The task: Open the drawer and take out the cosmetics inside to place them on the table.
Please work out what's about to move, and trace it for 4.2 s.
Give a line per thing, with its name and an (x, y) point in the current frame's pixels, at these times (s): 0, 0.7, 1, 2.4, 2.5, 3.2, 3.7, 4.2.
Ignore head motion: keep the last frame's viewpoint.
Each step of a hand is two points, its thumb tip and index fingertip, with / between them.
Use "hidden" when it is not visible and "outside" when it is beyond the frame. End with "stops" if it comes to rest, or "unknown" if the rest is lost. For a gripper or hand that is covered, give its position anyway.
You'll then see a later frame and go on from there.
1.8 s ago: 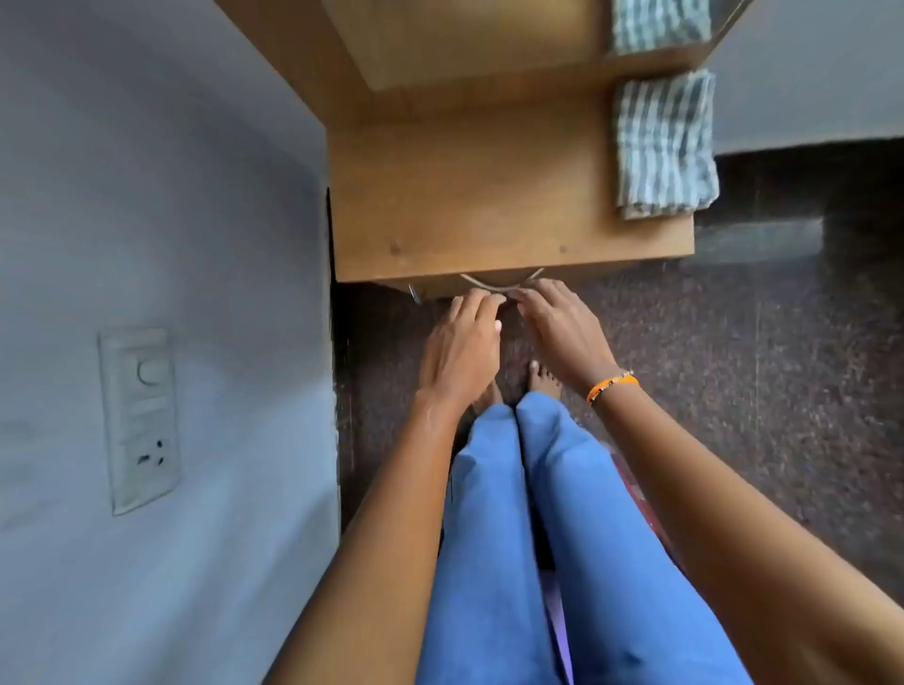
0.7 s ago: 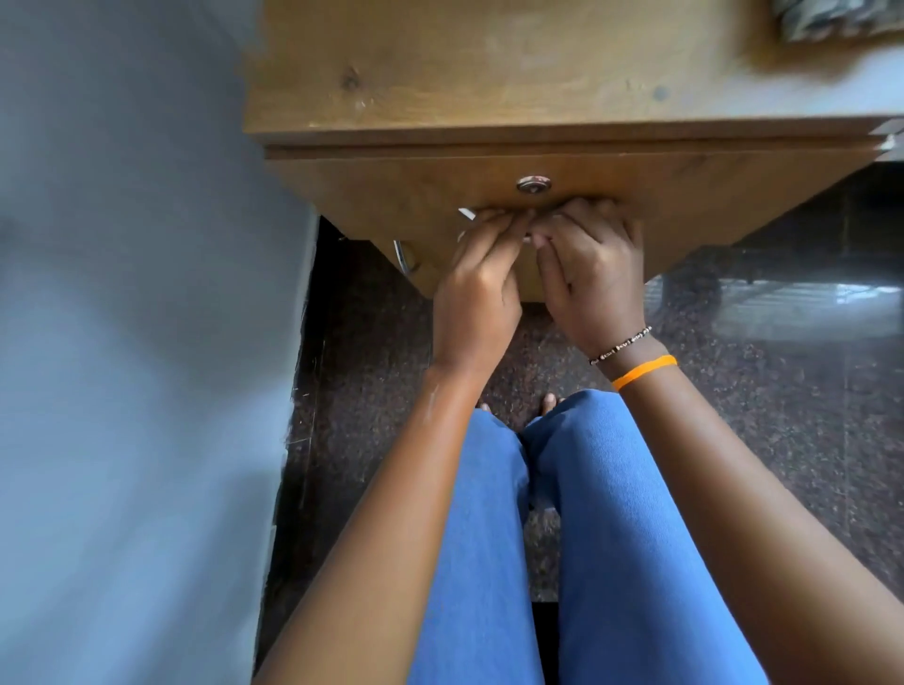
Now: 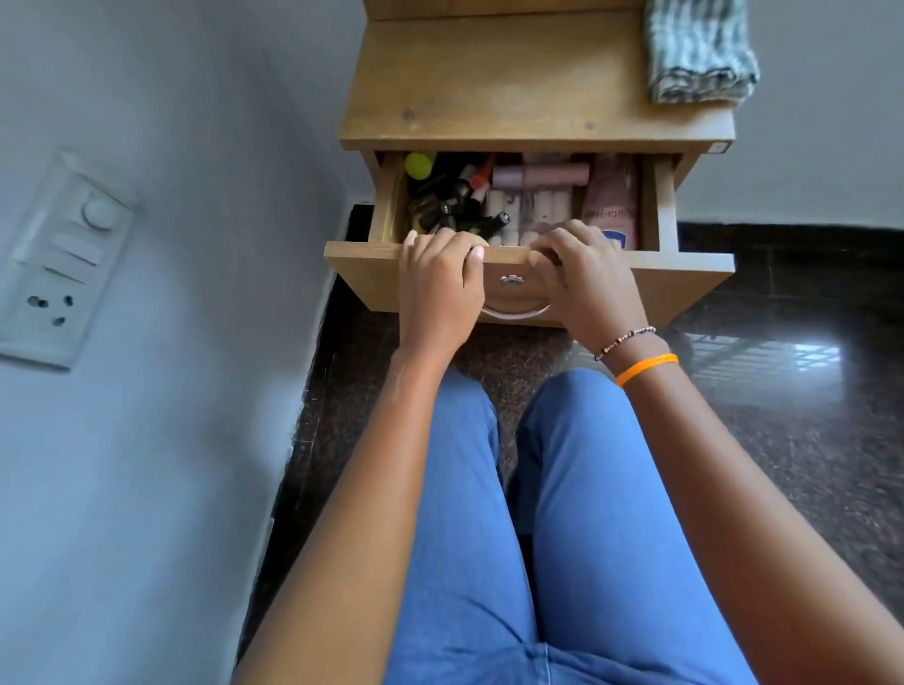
wooden drawer: (525, 233) (519, 296) stops
clear pink plastic case: (528, 213) (528, 213) (528, 213) (593, 206) (593, 156) (607, 18) (596, 25) (596, 25)
pink Vaseline lotion tube: (612, 206) (612, 206) (612, 206) (612, 206) (612, 206) (612, 206) (618, 275) (596, 276)
left hand: (468, 245)/(479, 251) (466, 324)/(467, 337) (468, 327)/(473, 339) (475, 276)/(487, 261) (483, 217)/(492, 203) (537, 109)/(532, 60) (521, 204)/(547, 200) (499, 261)/(528, 254)
right hand: (532, 254)/(536, 255) (523, 362)/(528, 352) (529, 347)/(545, 357) (609, 180)/(624, 182) (615, 137)/(637, 143) (650, 94)/(632, 74) (610, 254)/(634, 229) (588, 261)/(629, 230)

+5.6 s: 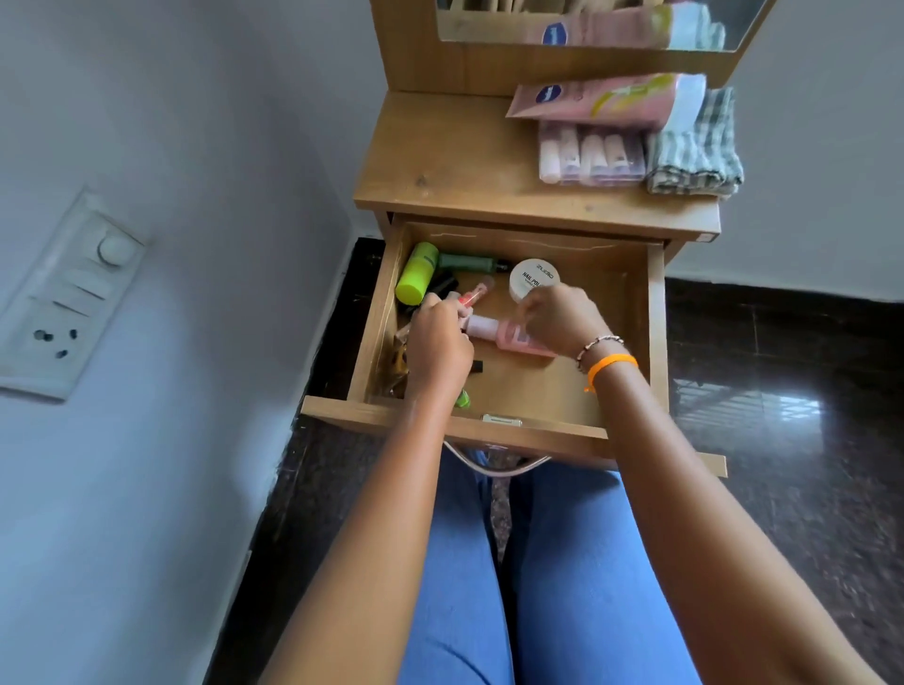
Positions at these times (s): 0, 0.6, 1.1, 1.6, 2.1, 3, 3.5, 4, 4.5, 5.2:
small pink bottle: (511, 335) (547, 239) (573, 141) (585, 140) stops
dark nail polish with gold cap: hidden hidden (488, 236) (502, 153) (495, 141) stops
round white jar: (534, 280) (534, 280) (534, 280) (534, 280) (527, 281) (466, 193) (478, 176) stops
orange-red lip balm: (473, 295) (473, 295) (473, 295) (473, 295) (473, 295) (473, 295) (491, 300) (502, 304) (493, 253) (485, 102)
pair of silver and maroon nail polishes with pale caps: hidden hidden hidden hidden hidden (457, 316) (461, 313) (475, 312) (470, 287) (424, 127)
left hand: (452, 330)/(463, 309) (449, 325)/(444, 317) (494, 228)/(493, 220) (512, 168)/(501, 140) (502, 178)/(497, 145) (423, 304)/(439, 292) (434, 308)/(439, 297) (473, 330)/(449, 306) (477, 302)/(451, 290) (446, 129)/(423, 138)
right hand: (535, 320)/(520, 315) (580, 260)/(580, 217) (612, 163)/(616, 134) (558, 252)/(546, 247) (518, 302)/(525, 270) (469, 210)/(479, 177) (479, 318)/(507, 284) (505, 296)/(534, 300) (512, 278)/(521, 259) (504, 94)/(510, 83)

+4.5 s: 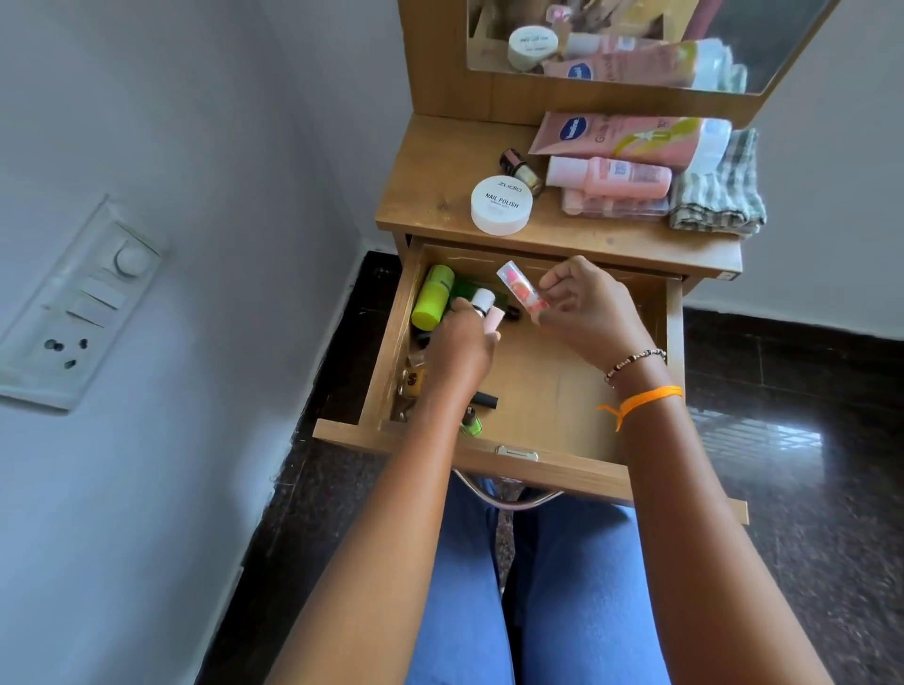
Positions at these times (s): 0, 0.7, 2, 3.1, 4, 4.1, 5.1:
orange-red lip balm: (521, 288) (513, 133) stops
pair of silver and maroon nail polishes with pale caps: (486, 312) (449, 153) (476, 168) stops
dark green bottle with black cap: (469, 291) (469, 291) (469, 291) (495, 322) (470, 108) stops
slim orange tube with black cap: hidden hidden hidden (442, 347) (416, 121) stops
lime green bottle: (432, 297) (432, 297) (432, 297) (432, 297) (432, 297) (432, 297) (436, 277)
black makeup stick: (449, 320) (449, 320) (449, 320) (449, 320) (449, 320) (449, 320) (469, 330)
left hand: (492, 328)/(467, 314) (471, 156)/(446, 164) (436, 207)/(445, 189) (453, 331)/(459, 321) (423, 120)/(432, 112) (425, 121)/(433, 109) (441, 293)/(432, 285)
right hand: (532, 308)/(541, 289) (530, 126)/(536, 115) (507, 195)/(494, 200) (519, 317)/(514, 306) (475, 66)/(478, 60) (469, 71)/(478, 66) (472, 338)/(472, 330)

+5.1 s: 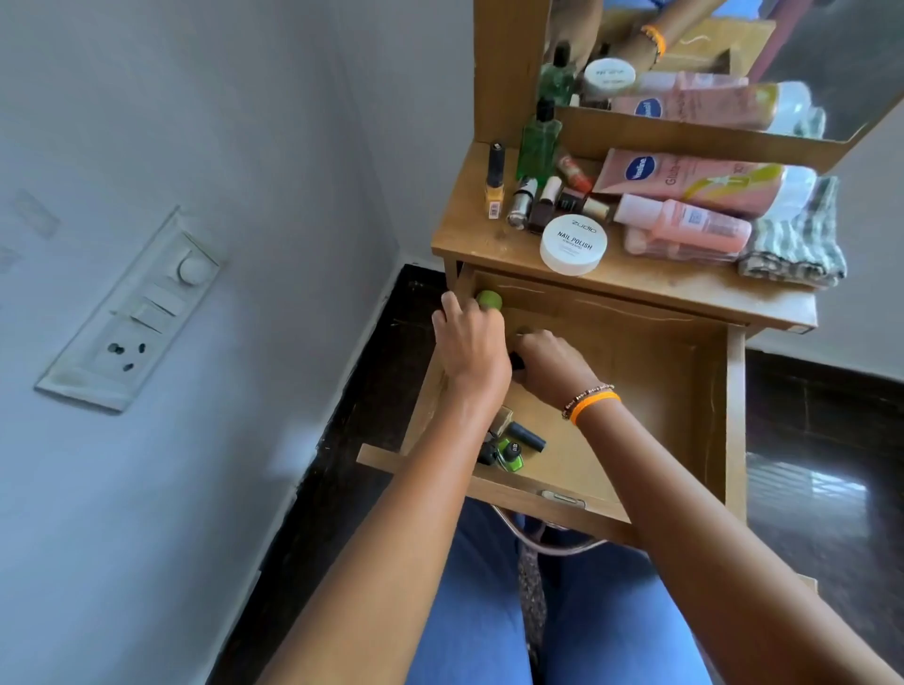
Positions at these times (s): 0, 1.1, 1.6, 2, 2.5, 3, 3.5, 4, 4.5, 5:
lime green bottle: (487, 306) (457, 233) (485, 204) stops
black makeup stick: (516, 362) (540, 240) (520, 213) stops
peach lip gloss with black cap: (477, 387) (477, 387) (477, 387) (477, 387) (477, 387) (479, 387) (582, 345) (629, 263) stops
beige nail polish with black cap: (514, 429) (514, 429) (514, 429) (514, 429) (514, 429) (514, 429) (514, 429) (515, 434) (550, 389) (718, 261)
left hand: (490, 323)/(481, 314) (469, 209)/(441, 179) (496, 198)/(472, 160) (489, 234)/(461, 192) (474, 264)/(461, 238) (445, 347)/(466, 344) (504, 386)/(499, 380) (509, 409)/(502, 386) (554, 371)/(522, 347) (606, 368)/(608, 362)
right hand: (517, 369)/(516, 361) (536, 214)/(548, 194) (510, 212)/(528, 185) (518, 227)/(536, 188) (534, 261)/(549, 247) (489, 382)/(488, 379) (592, 359)/(595, 361) (668, 294)/(657, 271) (547, 388)/(551, 378) (720, 264)/(734, 250)

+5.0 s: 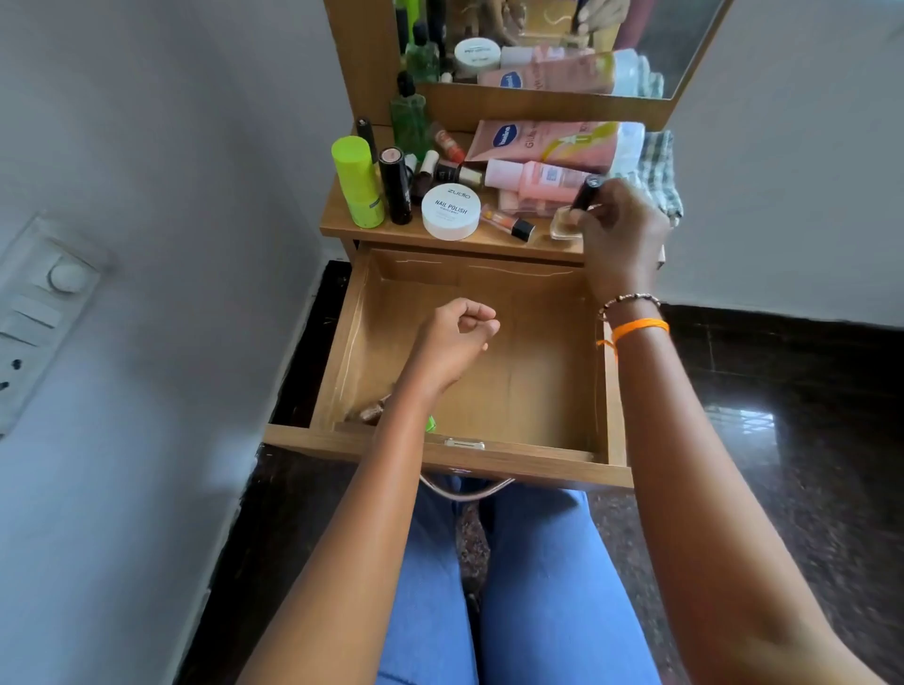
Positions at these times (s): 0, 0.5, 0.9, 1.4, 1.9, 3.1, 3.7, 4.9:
green nail polish with black cap: (429, 422) (429, 422) (433, 406) (588, 266) (603, 214) stops
black nail polish with white label: (397, 417) (397, 417) (400, 413) (485, 317) (515, 248) (464, 124) stops
glittery brown nail polish: (374, 411) (374, 411) (374, 411) (374, 411) (374, 411) (374, 411) (388, 401) (419, 161)
left hand: (493, 321)/(496, 316) (408, 342)/(441, 341) (378, 415)/(415, 402) (484, 303)/(490, 305) (514, 236)/(520, 232) (419, 264)/(433, 258) (383, 392)/(391, 382) (389, 251)/(399, 240)
right hand: (575, 214)/(585, 200) (511, 303)/(504, 294) (433, 402)/(423, 392) (589, 258)/(599, 244) (602, 210)/(629, 192) (470, 120)/(474, 110) (418, 395)/(402, 385) (436, 183)/(436, 158)

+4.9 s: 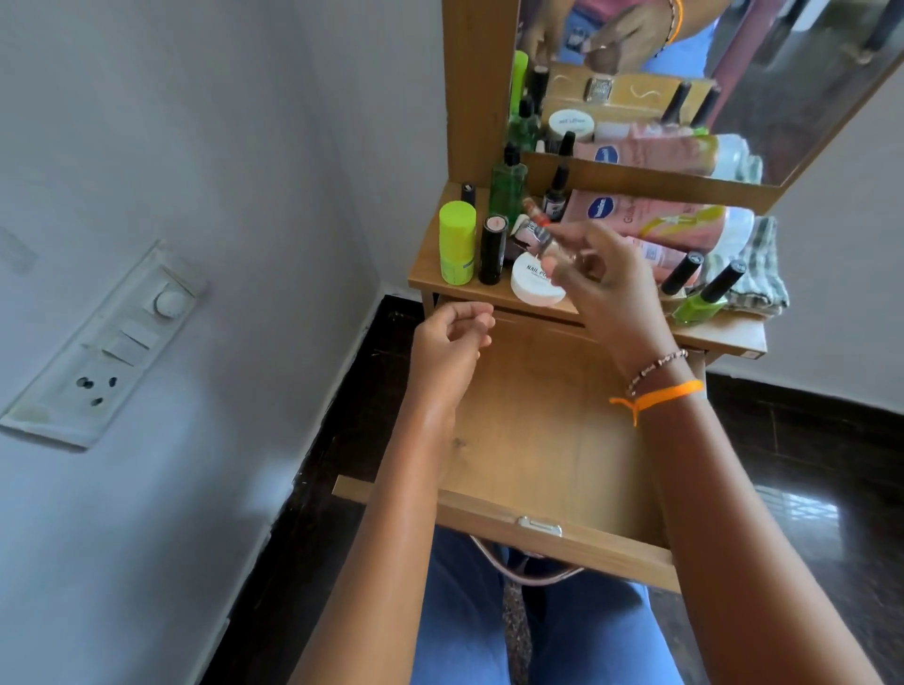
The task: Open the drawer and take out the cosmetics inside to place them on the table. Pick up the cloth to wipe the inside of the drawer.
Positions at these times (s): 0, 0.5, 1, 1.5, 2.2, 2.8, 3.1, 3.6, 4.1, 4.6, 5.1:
checked cloth: (756, 275) (756, 275) (756, 275) (756, 275) (756, 275) (746, 267) (766, 268) (819, 311) (637, 402) (454, 351) (457, 353)
glittery brown nail polish: (535, 237) (525, 144) (468, 160) (474, 180) (481, 195) (481, 195) (481, 195) (481, 195) (481, 195) (481, 195) hidden
left hand: (483, 314)/(495, 305) (457, 284)/(470, 270) (448, 261)/(459, 248) (442, 268)/(453, 254) (564, 340)/(589, 338) (675, 355)/(694, 356) (680, 354)/(698, 355) (688, 362)/(707, 363) (566, 412)/(581, 397) (399, 433)/(403, 375) (367, 436)/(402, 385)
right hand: (543, 255)/(543, 231) (531, 173)/(547, 149) (486, 156)/(466, 153) (485, 188)/(461, 181) (701, 278)/(691, 277) (738, 279)/(744, 286) (783, 281)/(777, 278) (834, 323)/(841, 317) (659, 404)/(666, 394) (460, 369)/(468, 339) (457, 354)/(475, 320)

